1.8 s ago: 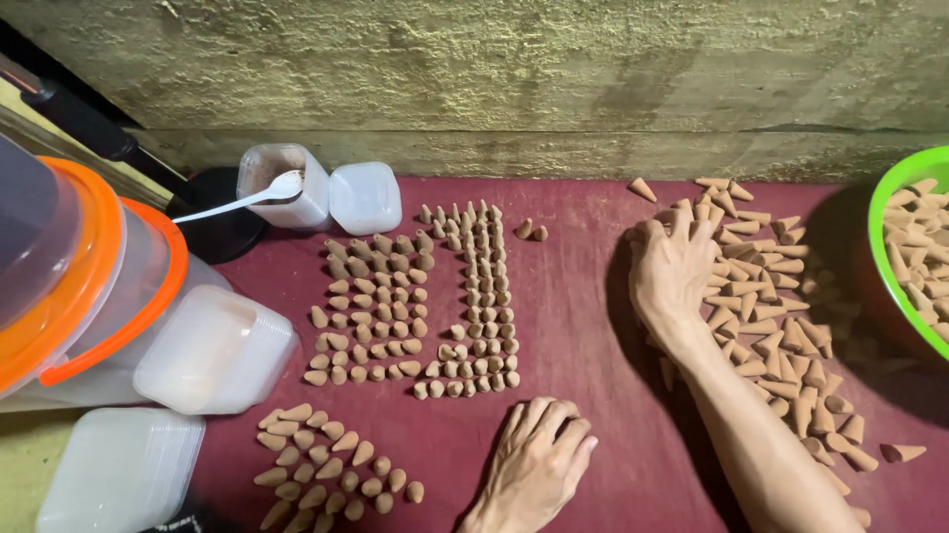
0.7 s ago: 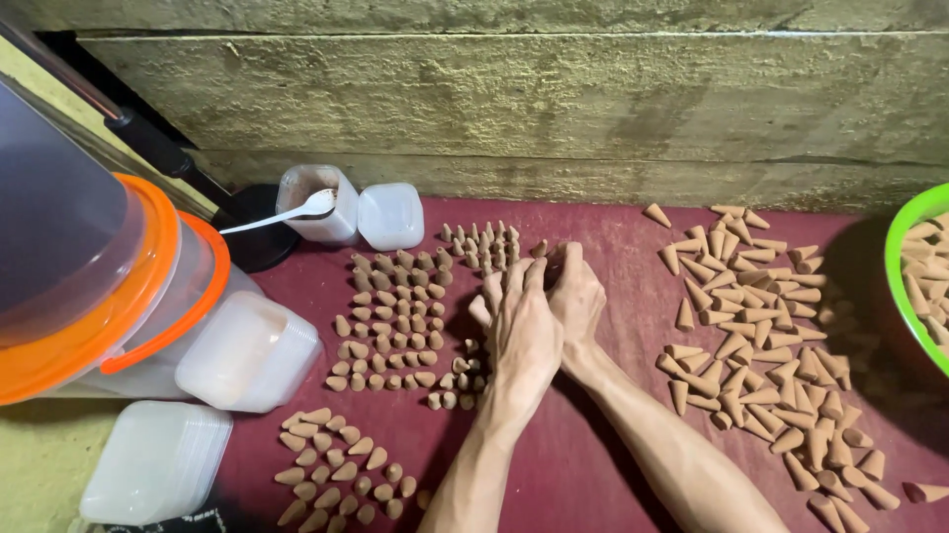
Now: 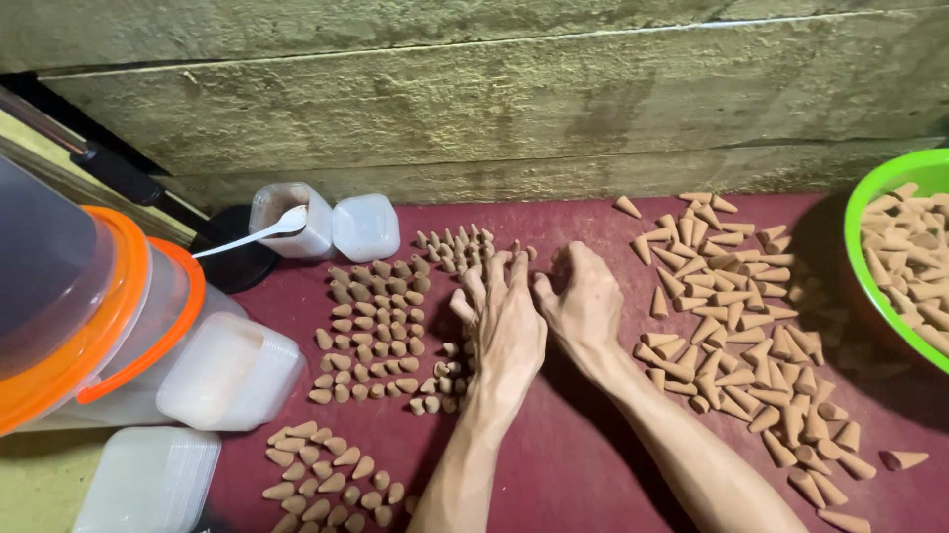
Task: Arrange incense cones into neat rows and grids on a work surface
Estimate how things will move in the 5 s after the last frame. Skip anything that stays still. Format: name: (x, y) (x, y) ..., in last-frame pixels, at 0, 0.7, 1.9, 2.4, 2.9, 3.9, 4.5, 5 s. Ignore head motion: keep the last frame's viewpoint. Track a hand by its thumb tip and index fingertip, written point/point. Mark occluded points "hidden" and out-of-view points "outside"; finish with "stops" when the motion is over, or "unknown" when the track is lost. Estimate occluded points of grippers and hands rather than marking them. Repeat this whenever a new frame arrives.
left hand: (519, 304)/(522, 257) (625, 296)/(646, 244) (539, 312)/(541, 255) (533, 312)/(527, 262) (531, 315)/(527, 264) (598, 298)/(601, 272) (640, 313)/(640, 277) (540, 309)/(551, 256)
right hand: (543, 281)/(560, 267) (649, 248)/(659, 251) (547, 269)/(550, 242) (536, 270)/(543, 255) (530, 273)/(540, 262) (636, 290)/(643, 278) (646, 291)/(645, 279) (555, 279)/(552, 260)

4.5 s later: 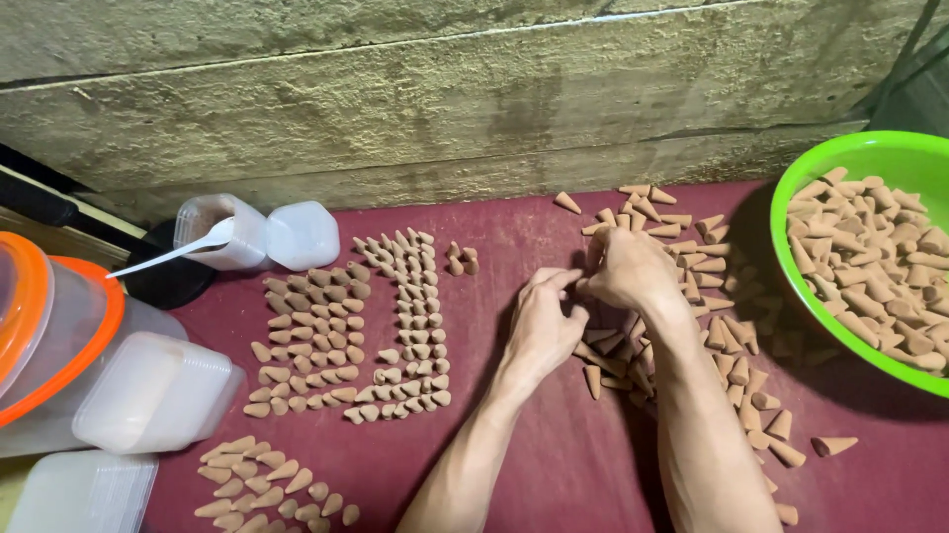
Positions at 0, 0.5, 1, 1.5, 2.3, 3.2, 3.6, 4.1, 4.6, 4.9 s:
brown incense cone: hidden hidden hidden hidden (606, 342) (518, 310) (499, 306) (478, 301) (458, 296) (458, 296)
left hand: (575, 310)/(576, 274) (475, 311)/(483, 257) (443, 303)/(453, 264) (452, 306)/(455, 271) (578, 360)/(593, 347) (507, 309)/(520, 299) (452, 305)/(467, 286) (451, 308)/(461, 287) (531, 339)/(551, 323) (572, 366)/(590, 351)
right hand: (585, 287)/(586, 274) (488, 280)/(485, 260) (458, 285)/(455, 268) (459, 289)/(461, 274) (608, 384)/(618, 371) (512, 331)/(518, 311) (464, 304)/(470, 290) (458, 307)/(465, 291) (571, 351)/(577, 340) (602, 373)/(598, 360)

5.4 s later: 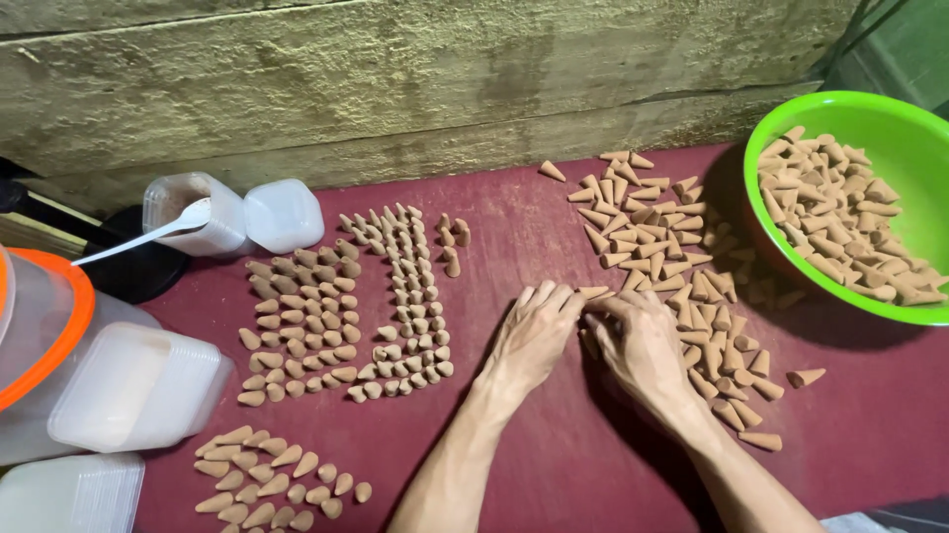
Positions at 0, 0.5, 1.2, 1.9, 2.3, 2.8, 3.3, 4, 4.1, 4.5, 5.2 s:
brown incense cone: (593, 292) (591, 293) (522, 253) hidden hidden hidden (464, 248) stops
brown incense cone: hidden hidden hidden hidden hidden hidden (597, 292) (560, 263) (544, 259) hidden hidden
left hand: (575, 315)/(579, 306) (580, 327)/(582, 314) (521, 270)/(512, 256) (458, 265)/(470, 230) (463, 274)/(472, 238) (498, 277)/(517, 248) (582, 300)/(590, 285) (550, 278)/(554, 259) (537, 275)/(542, 253) (470, 276)/(478, 228) (461, 279)/(468, 251)
right hand: (593, 321)/(588, 312) (586, 321)/(587, 312) (523, 258)/(532, 239) (472, 251)/(471, 237) (470, 255)/(469, 240) (544, 283)/(549, 267) (600, 298)/(597, 284) (558, 278)/(567, 257) (542, 268)/(547, 251) (480, 253)/(478, 238) (468, 268)/(466, 255)

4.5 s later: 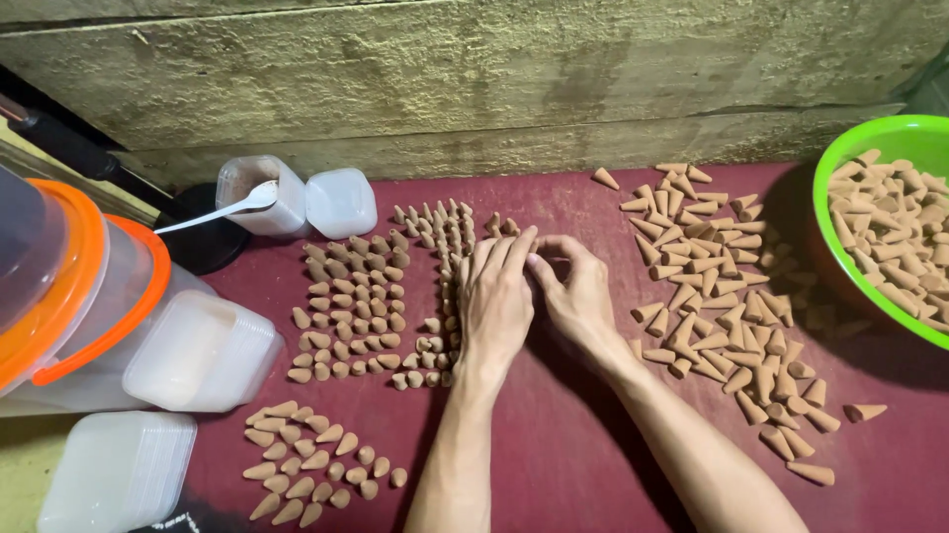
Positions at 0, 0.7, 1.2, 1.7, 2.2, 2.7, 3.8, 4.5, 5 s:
brown incense cone: hidden hidden hidden hidden (647, 299) (565, 255) hidden hidden (505, 286)
left hand: (520, 279)/(534, 232) (511, 281)/(520, 254) (586, 283)/(597, 258) (647, 329)/(650, 311) (638, 311)/(637, 296) (564, 280)/(566, 251) (501, 279)/(499, 276) (562, 289)/(565, 280) (603, 359)/(599, 341)
right hand: (533, 257)/(532, 242) (517, 271)/(516, 258) (592, 297)/(596, 284) (654, 321)/(650, 313) (652, 301)/(658, 283) (563, 266)/(569, 244) (504, 291)/(501, 274) (598, 326)/(596, 307) (617, 357)/(620, 345)

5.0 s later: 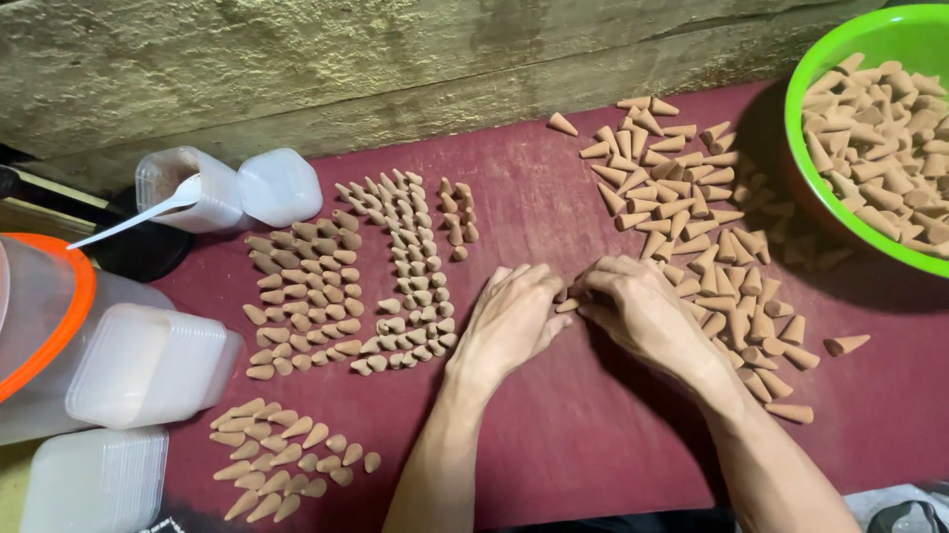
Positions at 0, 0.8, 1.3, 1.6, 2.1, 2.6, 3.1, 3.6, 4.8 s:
brown incense cone: (568, 305) (489, 245) hidden hidden hidden (472, 250) stops
brown incense cone: hidden hidden hidden hidden hidden hidden (613, 311) (544, 285) hidden
left hand: (565, 321)/(561, 302) (476, 244)/(479, 232) (468, 244)/(469, 237) (474, 247)/(474, 240) (505, 245)/(500, 237) (614, 338)/(612, 307) (614, 325)/(616, 309) (538, 297)/(542, 277) (462, 265)/(466, 259)
right hand: (580, 317)/(582, 305) (484, 252)/(483, 236) (471, 255)/(474, 242) (476, 259)/(480, 244) (520, 281)/(528, 261) (621, 342)/(626, 324) (624, 329)/(622, 313) (548, 302)/(548, 278) (466, 271)/(467, 252)

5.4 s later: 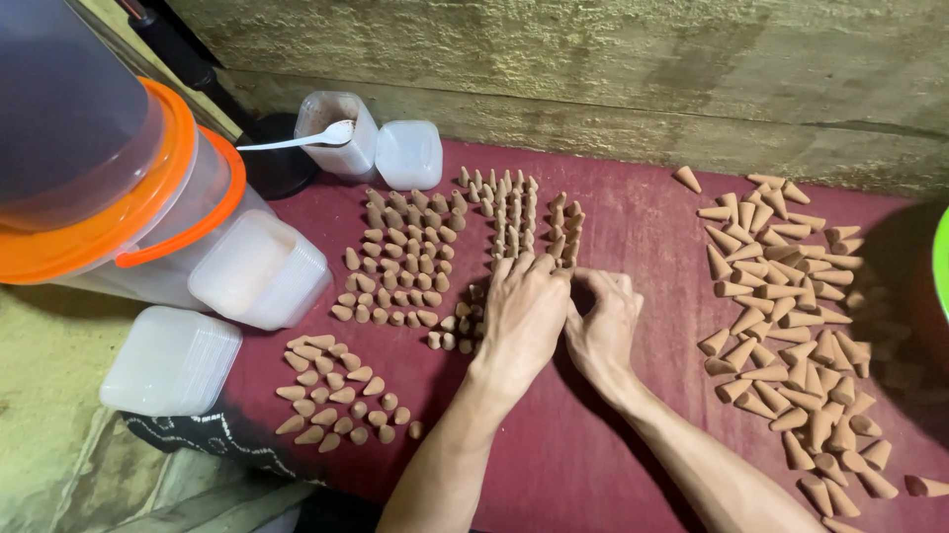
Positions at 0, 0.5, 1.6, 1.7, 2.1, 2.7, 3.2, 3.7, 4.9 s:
brown incense cone: hidden hidden (734, 343) (739, 345) (671, 306) hidden hidden (582, 287) hidden
brown incense cone: hidden hidden hidden hidden hidden hidden hidden (728, 369) (571, 295)
left hand: (556, 290)/(561, 281) (604, 294)/(613, 282) (724, 352)/(722, 337) (721, 352)/(722, 337) (658, 324)/(670, 305) (575, 317)/(579, 283) (598, 328)/(605, 292) (714, 412)/(726, 368) (564, 338)/(567, 290)
right hand: (559, 295)/(563, 276) (596, 308)/(609, 295) (726, 348)/(732, 340) (723, 348)/(734, 336) (664, 319)/(673, 303) (580, 292)/(580, 276) (603, 308)/(610, 289) (720, 382)/(739, 363) (569, 306)/(576, 292)

